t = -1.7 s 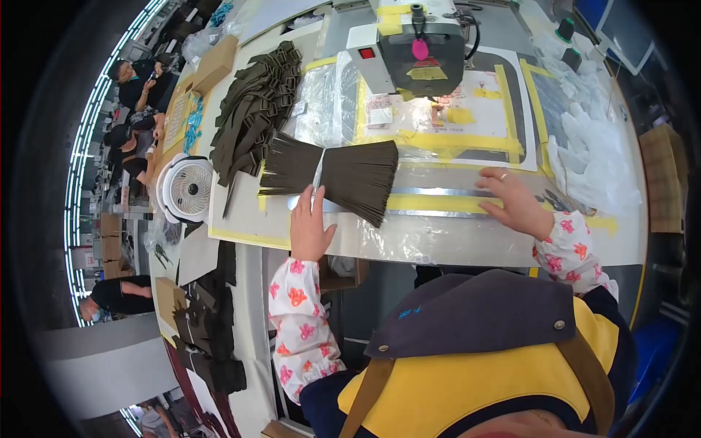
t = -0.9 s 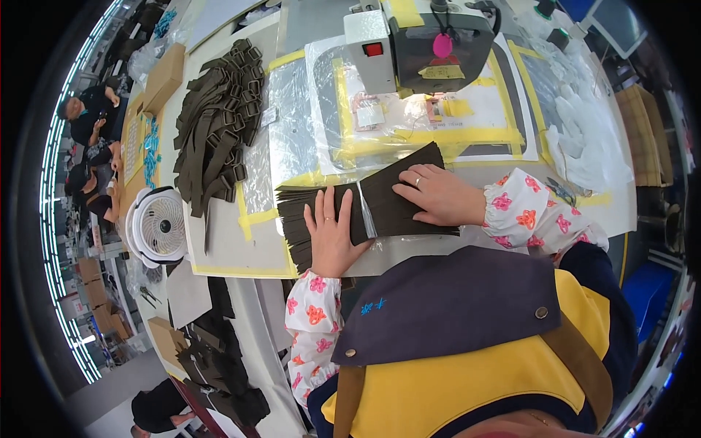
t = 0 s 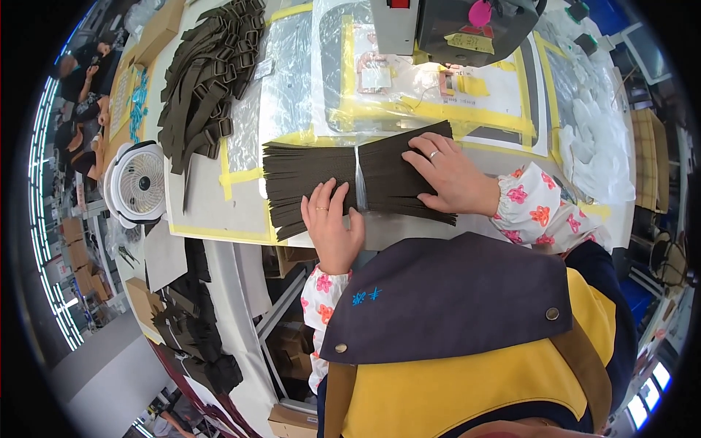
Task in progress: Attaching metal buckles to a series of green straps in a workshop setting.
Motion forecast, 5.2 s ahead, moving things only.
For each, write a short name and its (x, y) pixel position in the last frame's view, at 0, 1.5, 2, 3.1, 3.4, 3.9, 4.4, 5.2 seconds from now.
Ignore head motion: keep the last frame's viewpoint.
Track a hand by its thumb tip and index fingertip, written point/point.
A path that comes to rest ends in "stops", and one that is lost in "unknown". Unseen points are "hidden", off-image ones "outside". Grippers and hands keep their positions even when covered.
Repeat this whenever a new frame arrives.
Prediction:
tied bundle of green straps: (367, 178) (379, 186) (389, 182) (388, 188) (396, 189) (402, 191) (405, 192) (414, 180)
left hand: (349, 210)/(345, 185) (370, 215)/(387, 162) (377, 215)/(389, 150) (379, 173)/(379, 148) (379, 185)/(373, 166) (384, 187)/(382, 167) (380, 195)/(379, 175) (368, 174)/(367, 144)
right hand: (425, 192)/(409, 155) (426, 207)/(407, 165) (462, 205)/(444, 166) (421, 155)/(415, 145) (428, 168)/(427, 157) (438, 177)/(433, 164) (450, 184)/(434, 170) (488, 178)/(476, 139)

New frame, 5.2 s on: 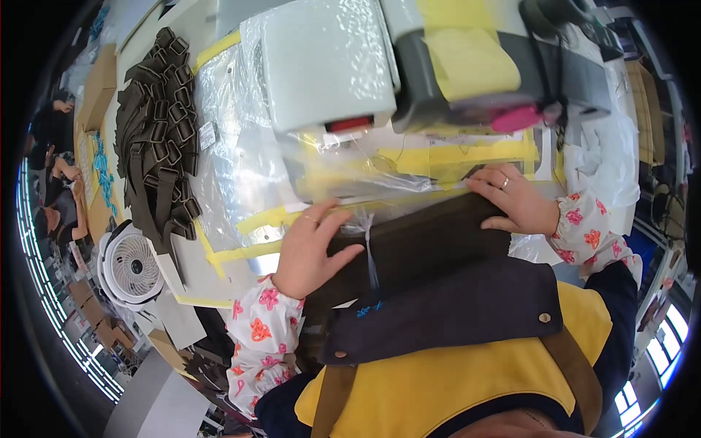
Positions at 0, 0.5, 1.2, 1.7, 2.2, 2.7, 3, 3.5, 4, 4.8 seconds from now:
tied bundle of green straps: (405, 246) (403, 248) (411, 244) (409, 237) (427, 229) (423, 223) (421, 226) (421, 227) (434, 221) (444, 221)
left hand: (355, 245)/(346, 214) (367, 299)/(350, 292) (379, 291)/(372, 287) (379, 264)/(409, 221) (378, 275)/(400, 237) (395, 272)/(397, 267) (403, 269)/(398, 255) (395, 275)/(395, 262) (370, 265)/(352, 222) (436, 310)/(445, 307)
right hand: (486, 219)/(472, 181) (485, 282)/(490, 270) (451, 278)/(453, 256) (437, 273)/(433, 257) (475, 267)/(471, 249) (469, 268)/(466, 246) (469, 276)/(464, 260) (498, 267)/(492, 250) (500, 240)/(505, 220) (527, 258)/(533, 244)

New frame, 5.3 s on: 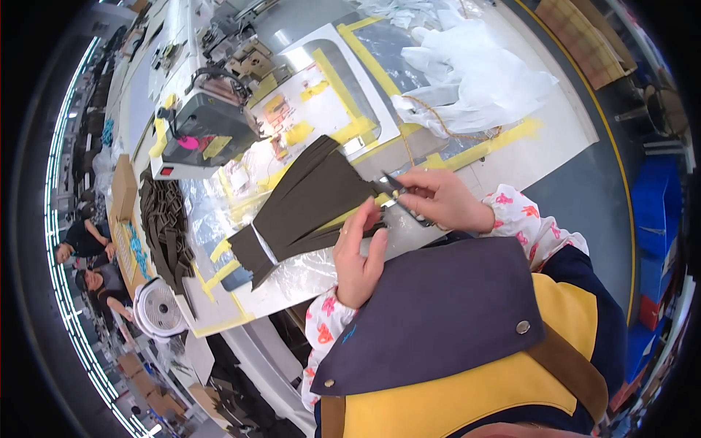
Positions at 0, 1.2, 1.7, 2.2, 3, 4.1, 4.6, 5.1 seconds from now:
tied bundle of green straps: (305, 210) (305, 210) (305, 210) (305, 210) (310, 208) (276, 247) (284, 222) (283, 240)
metal thread snips on a cord: (403, 197) (339, 229) (340, 232) (341, 229) hidden hidden (538, 150) (538, 150)
left hand: (381, 233)/(374, 207) (342, 239)/(326, 212) (339, 247)/(329, 218) (338, 245)/(331, 215) (298, 224)/(265, 200) (251, 295)/(230, 256) (271, 279)/(259, 244) (282, 274)/(251, 245)
right hand: (404, 199)/(391, 185) (386, 247)/(338, 220) (389, 253)/(342, 228) (388, 252)/(341, 225) (485, 128)/(491, 119) (372, 161)/(351, 117) (338, 235)/(321, 194) (452, 35)/(461, 26)

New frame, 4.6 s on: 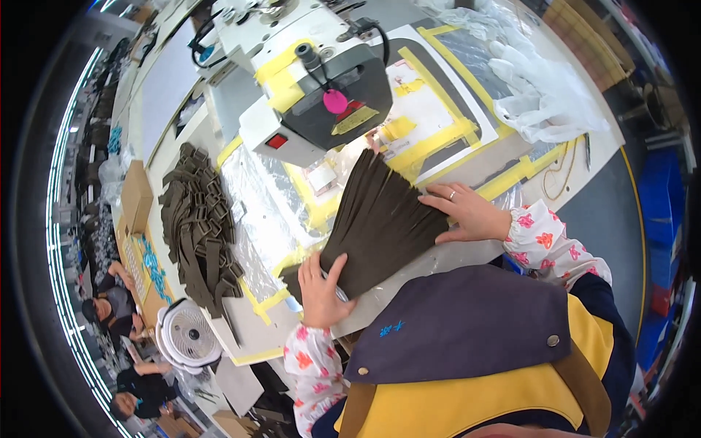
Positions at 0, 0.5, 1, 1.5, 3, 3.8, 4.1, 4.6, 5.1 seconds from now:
tied bundle of green straps: (367, 230) (358, 252) (354, 251) (361, 244) (349, 248) stops
white wrapped packet of buckles: hidden (506, 39) (510, 29) (554, 20) (460, 172) (464, 181) (473, 190) (473, 199) (487, 196)
left hand: (352, 296)/(344, 256) (373, 287)/(338, 257) (424, 264)/(409, 241) (452, 232)/(436, 203) (460, 187)/(456, 185) (472, 199)/(466, 202) (486, 204)/(478, 199) (472, 216)/(472, 211) (463, 189)/(460, 177)
right hand: (440, 238)/(423, 195) (509, 50)/(513, 42) (519, 40)/(521, 26) outside (472, 191)/(454, 147) (478, 194)/(459, 159) (484, 200)/(469, 168) (487, 208)/(473, 184) (494, 180)/(475, 172)

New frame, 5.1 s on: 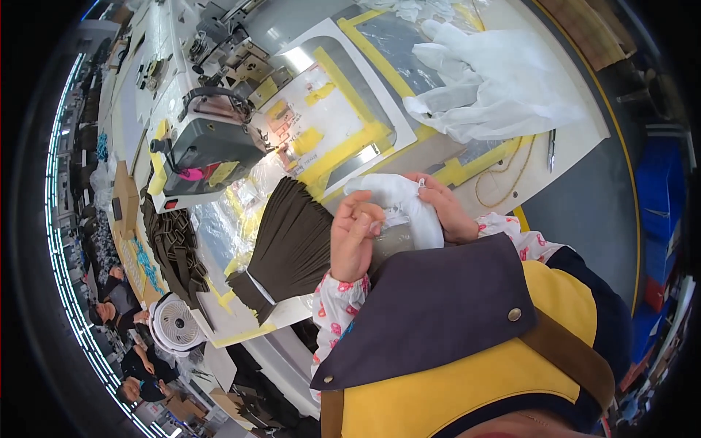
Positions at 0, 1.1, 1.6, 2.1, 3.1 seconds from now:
white wrapped packet of buckles: (400, 214) (378, 127) (392, 130) (402, 101) (394, 127)
left hand: (359, 214)/(361, 198) (388, 164)/(388, 140) (382, 186)/(389, 172) (386, 156)/(399, 132) (331, 114)/(334, 91)
right hand: (420, 191)/(402, 179) (382, 121)/(379, 98) (396, 66)/(399, 65) (447, 11)/(453, 17) (393, 77)/(378, 57)

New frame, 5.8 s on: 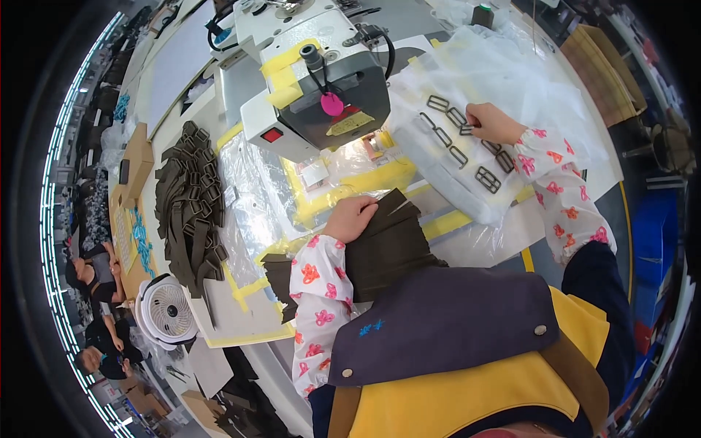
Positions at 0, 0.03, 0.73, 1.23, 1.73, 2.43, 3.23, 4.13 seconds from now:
single green strap: (386, 203) (383, 203) (387, 183) (357, 198) (367, 202) (342, 180) (335, 198) (335, 198)
metal slide buckle: (459, 120) (457, 119) (403, 175) (364, 182) (371, 192) (346, 182) stops
single green strap: hidden hidden hidden hidden hidden hidden (387, 203) (373, 229)
metal slide buckle: (491, 145) (491, 145) (491, 145) (491, 145) (491, 145) (491, 145) (481, 132) (366, 206)
left hand: (375, 204)/(373, 202) (373, 202)/(372, 200) (372, 188)/(371, 171) (353, 201)/(347, 197) (358, 196)/(352, 194) (328, 179)/(331, 177) (379, 204)/(376, 201) (367, 206)/(368, 207)
right hand: (474, 128)/(473, 120) (473, 130)/(472, 122) (390, 172)/(385, 172) (367, 186)/(370, 187) (370, 192)/(371, 187) (419, 141)/(425, 140) (487, 129)/(490, 125) (383, 199)/(370, 195)

